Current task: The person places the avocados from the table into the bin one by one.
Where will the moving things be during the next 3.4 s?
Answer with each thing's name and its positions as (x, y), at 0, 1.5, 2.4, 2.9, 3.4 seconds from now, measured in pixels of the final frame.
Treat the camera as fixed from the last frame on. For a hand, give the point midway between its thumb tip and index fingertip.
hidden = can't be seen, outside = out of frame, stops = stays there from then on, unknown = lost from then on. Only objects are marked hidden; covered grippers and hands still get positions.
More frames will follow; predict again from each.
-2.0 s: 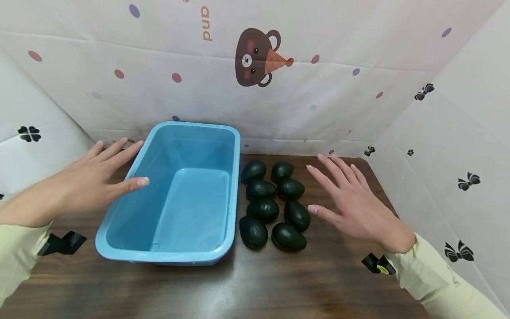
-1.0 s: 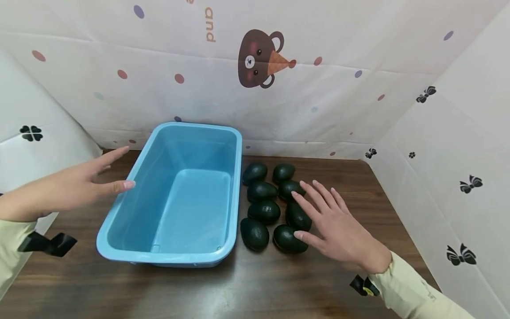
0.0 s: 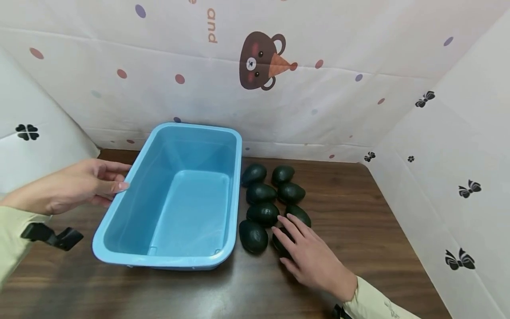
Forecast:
dark green avocado: (287, 242) (287, 241) (290, 230) (288, 224) (284, 218)
right hand: (277, 247) (280, 247) (286, 237) (283, 230) (280, 224)

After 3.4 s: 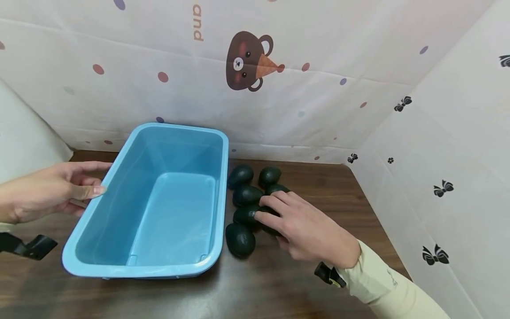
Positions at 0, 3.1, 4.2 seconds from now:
dark green avocado: (273, 221) (222, 183) (195, 170)
right hand: (268, 227) (214, 193) (188, 180)

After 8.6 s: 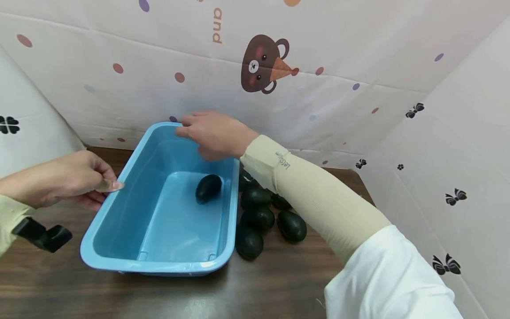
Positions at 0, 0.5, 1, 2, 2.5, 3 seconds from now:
right hand: (185, 140) (223, 149) (260, 173) (287, 233) stops

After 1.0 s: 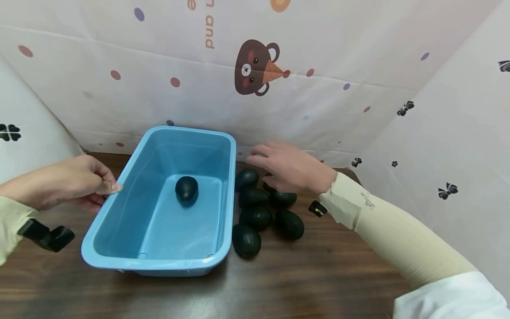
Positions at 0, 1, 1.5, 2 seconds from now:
right hand: (254, 172) (283, 230) stops

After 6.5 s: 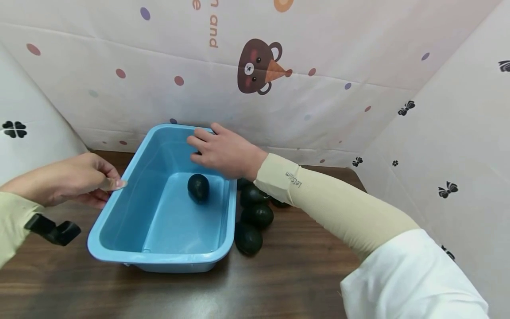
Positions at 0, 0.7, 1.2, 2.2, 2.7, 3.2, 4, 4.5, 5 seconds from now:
dark green avocado: (212, 154) (214, 182) (188, 176) stops
dark green avocado: (248, 238) (248, 238) (248, 238) (248, 238) (248, 238) (248, 238) (248, 238) (249, 237) (258, 232)
right hand: (201, 164) (201, 173) (210, 167) (250, 191) (247, 228) (234, 246) (238, 252) (241, 246) (250, 236)

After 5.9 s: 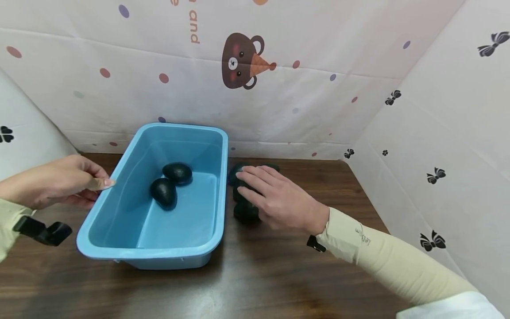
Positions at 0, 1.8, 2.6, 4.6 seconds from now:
dark green avocado: (253, 194) (204, 146) (201, 148) (207, 171)
right hand: (249, 198) (191, 149) (188, 151) (244, 212)

